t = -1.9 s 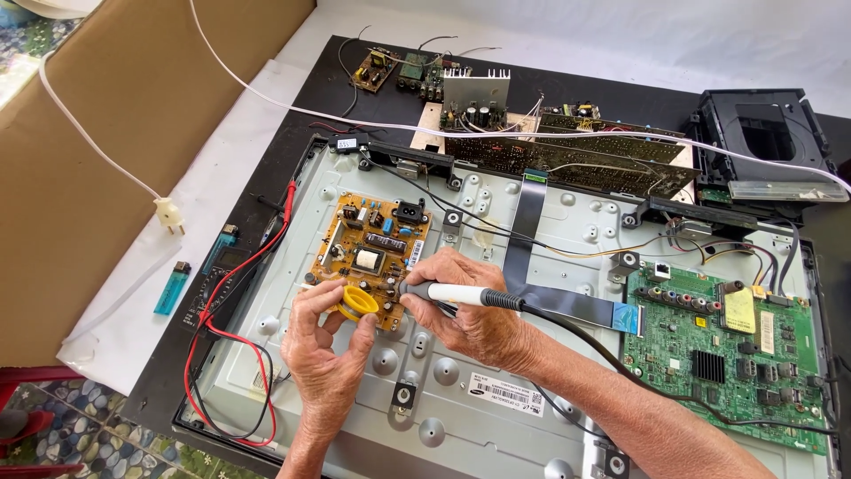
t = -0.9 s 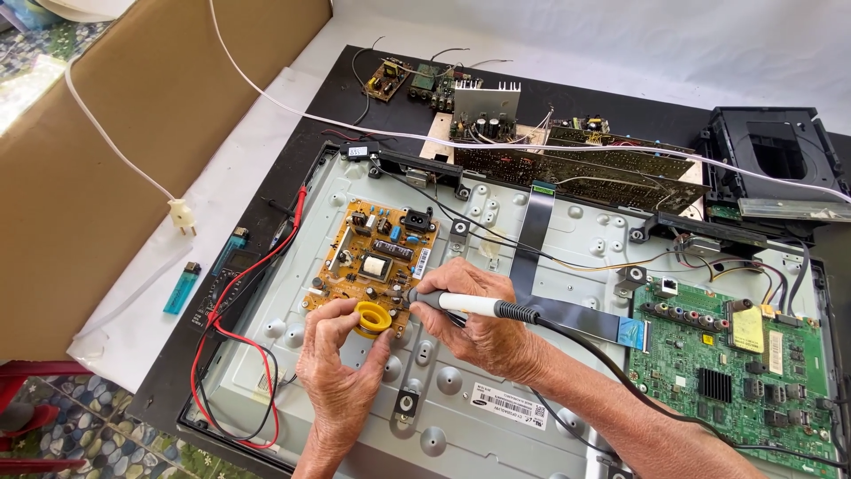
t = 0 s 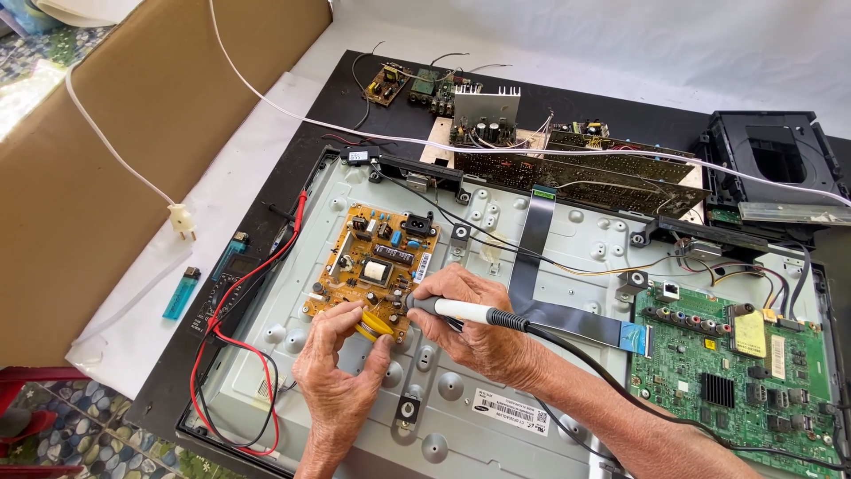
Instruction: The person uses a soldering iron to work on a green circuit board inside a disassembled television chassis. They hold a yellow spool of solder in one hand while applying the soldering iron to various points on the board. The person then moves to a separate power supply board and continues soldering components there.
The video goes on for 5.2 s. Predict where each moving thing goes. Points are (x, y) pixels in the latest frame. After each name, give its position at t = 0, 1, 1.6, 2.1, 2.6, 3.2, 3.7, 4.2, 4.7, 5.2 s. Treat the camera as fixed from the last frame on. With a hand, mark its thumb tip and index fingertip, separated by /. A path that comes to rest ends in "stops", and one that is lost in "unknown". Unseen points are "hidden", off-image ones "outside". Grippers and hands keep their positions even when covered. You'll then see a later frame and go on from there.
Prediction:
yellow solder spool: (372, 325) (368, 320) (369, 316) (375, 309) (362, 286) (359, 287) (351, 309) (355, 333) (358, 340) (363, 341)
white-handled soldering iron: (460, 310) (457, 323) (464, 354) (467, 350) (469, 347) (470, 348) (469, 354) stops
left hand: (384, 335)/(361, 311) (379, 332)/(356, 307) (379, 329)/(356, 303) (387, 319)/(371, 292) (370, 292)/(368, 261) (362, 292)/(361, 266) (363, 321)/(362, 291) (363, 347)/(367, 312) (370, 353)/(368, 318) (374, 356)/(372, 318)
right hand: (413, 310)/(420, 297) (410, 318)/(418, 310) (418, 330)/(420, 331) (419, 327)/(425, 328) (414, 322)/(429, 331) (420, 326)/(428, 329) (418, 329)/(427, 332) (418, 331)/(423, 333) (416, 333)/(422, 337) (419, 325)/(424, 328)

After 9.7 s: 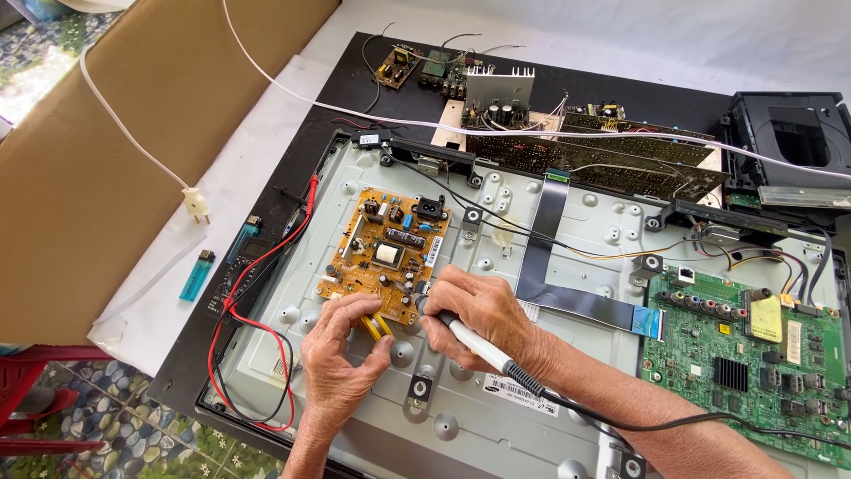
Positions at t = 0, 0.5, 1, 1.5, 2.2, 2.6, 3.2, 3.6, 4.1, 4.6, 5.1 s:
yellow solder spool: (376, 326) (376, 323) (374, 321) (374, 320) (370, 319) (371, 322) (366, 317) stops
white-handled soldering iron: (476, 342) (476, 343) (475, 344) (475, 344) (477, 343) (477, 344) (475, 331) (467, 346) (458, 316) (436, 293) (453, 291)
left hand: (386, 335)/(379, 305) (389, 332)/(374, 301) (389, 330)/(370, 298) (389, 329)/(370, 298) (385, 330)/(368, 296) (386, 330)/(369, 298) (380, 327)/(360, 294) (379, 327)/(360, 293) (379, 328)/(359, 294) (375, 327)/(358, 294) (371, 328)/(351, 294)
right hand: (427, 314)/(435, 316) (428, 313)/(436, 318) (426, 315)/(435, 319) (427, 315)/(436, 319) (428, 314)/(438, 317) (429, 314)/(435, 318) (423, 315)/(428, 309) (426, 335)/(406, 319) (416, 329)/(406, 296) (399, 301)/(406, 283) (410, 301)/(411, 279)

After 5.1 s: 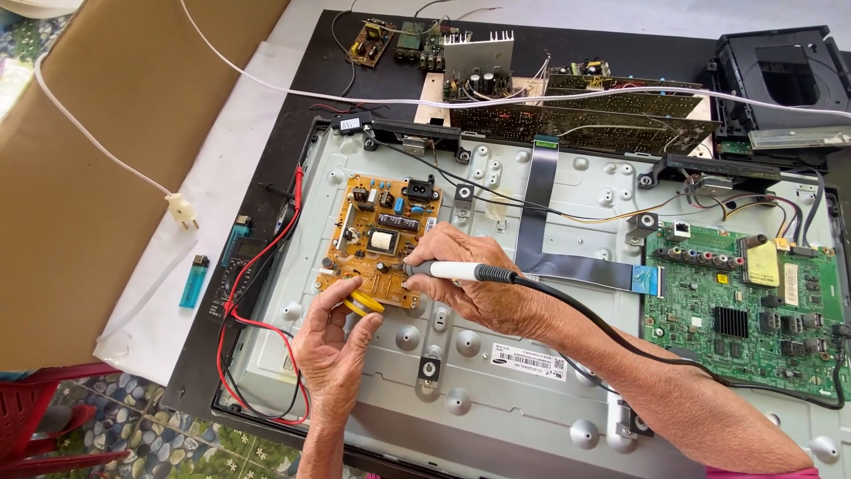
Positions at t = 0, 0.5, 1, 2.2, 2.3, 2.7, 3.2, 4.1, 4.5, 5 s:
white-handled soldering iron: (452, 270) (460, 277) (475, 260) (467, 282) (466, 283) (468, 282) (467, 280) (467, 284) (465, 287) (465, 294)
left hand: (375, 315)/(351, 283) (374, 315)/(351, 285) (363, 315)/(333, 286) stops
right hand: (410, 285)/(409, 263) (416, 288)/(416, 268) (426, 267)/(428, 258) (418, 292)/(415, 274) (418, 292)/(415, 274) (417, 295)/(417, 275) (417, 289)/(416, 274) (417, 294)/(415, 276) (415, 295)/(414, 279) (417, 297)/(413, 284)

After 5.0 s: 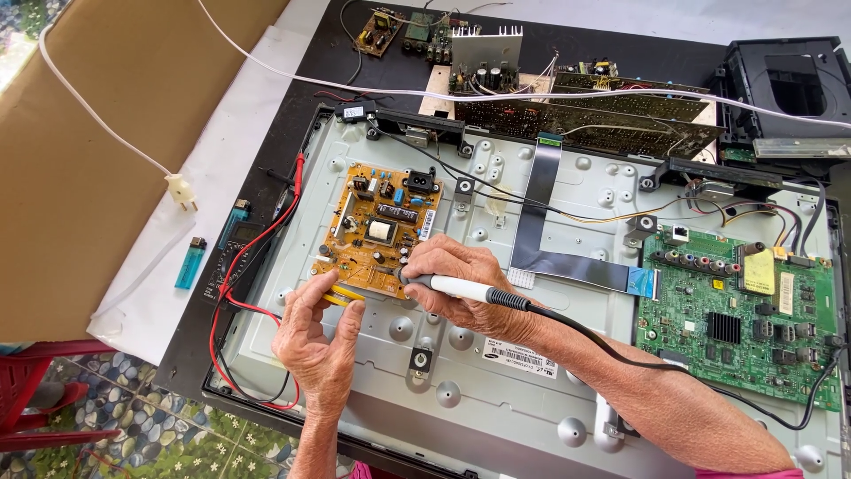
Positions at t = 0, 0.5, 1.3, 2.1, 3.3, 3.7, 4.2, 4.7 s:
yellow solder spool: (342, 295) (345, 300) (353, 312) (345, 309) (370, 330) (370, 329) (344, 322) (336, 282)
white-handled soldering iron: (457, 287) (454, 284) (454, 286) (461, 322) (460, 318) (461, 317) (462, 320) (470, 294)
left hand: (356, 299)/(331, 276) (363, 304)/(334, 281) (370, 313)/(345, 292) (360, 313)/(332, 292) (386, 338)/(368, 309) (386, 337)/(368, 309) (360, 330)/(334, 298) (349, 286)/(319, 266)
right hand: (409, 288)/(406, 275) (406, 284)/(403, 271) (405, 288)/(401, 274) (416, 296)/(409, 310) (418, 297)/(405, 305) (416, 295)/(405, 305) (420, 296)/(407, 307) (422, 289)/(415, 287)

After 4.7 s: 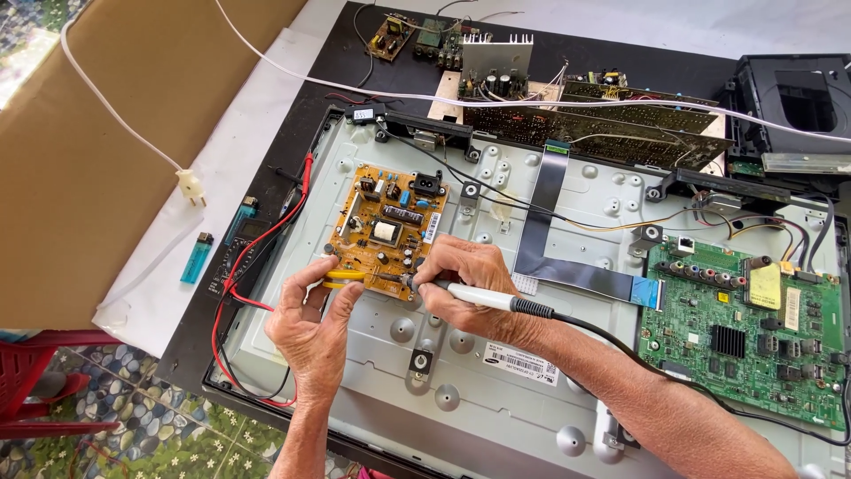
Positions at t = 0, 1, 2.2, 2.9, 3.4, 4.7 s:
yellow solder spool: (344, 279) (341, 272) (319, 265) (327, 263) stops
white-handled soldering iron: (477, 295) (471, 307) (430, 279) (445, 252) (442, 267) (444, 282)
left hand: (358, 284)/(328, 262) (351, 283)/(324, 255) (332, 272)/(299, 247) (339, 269)/(308, 246) (338, 279)/(304, 256) (340, 281)/(305, 256)
right hand: (429, 289)/(423, 287) (424, 292)/(416, 296) (389, 285)/(377, 280) (397, 263)/(390, 258) (394, 269)/(387, 264) (393, 278)/(388, 274)

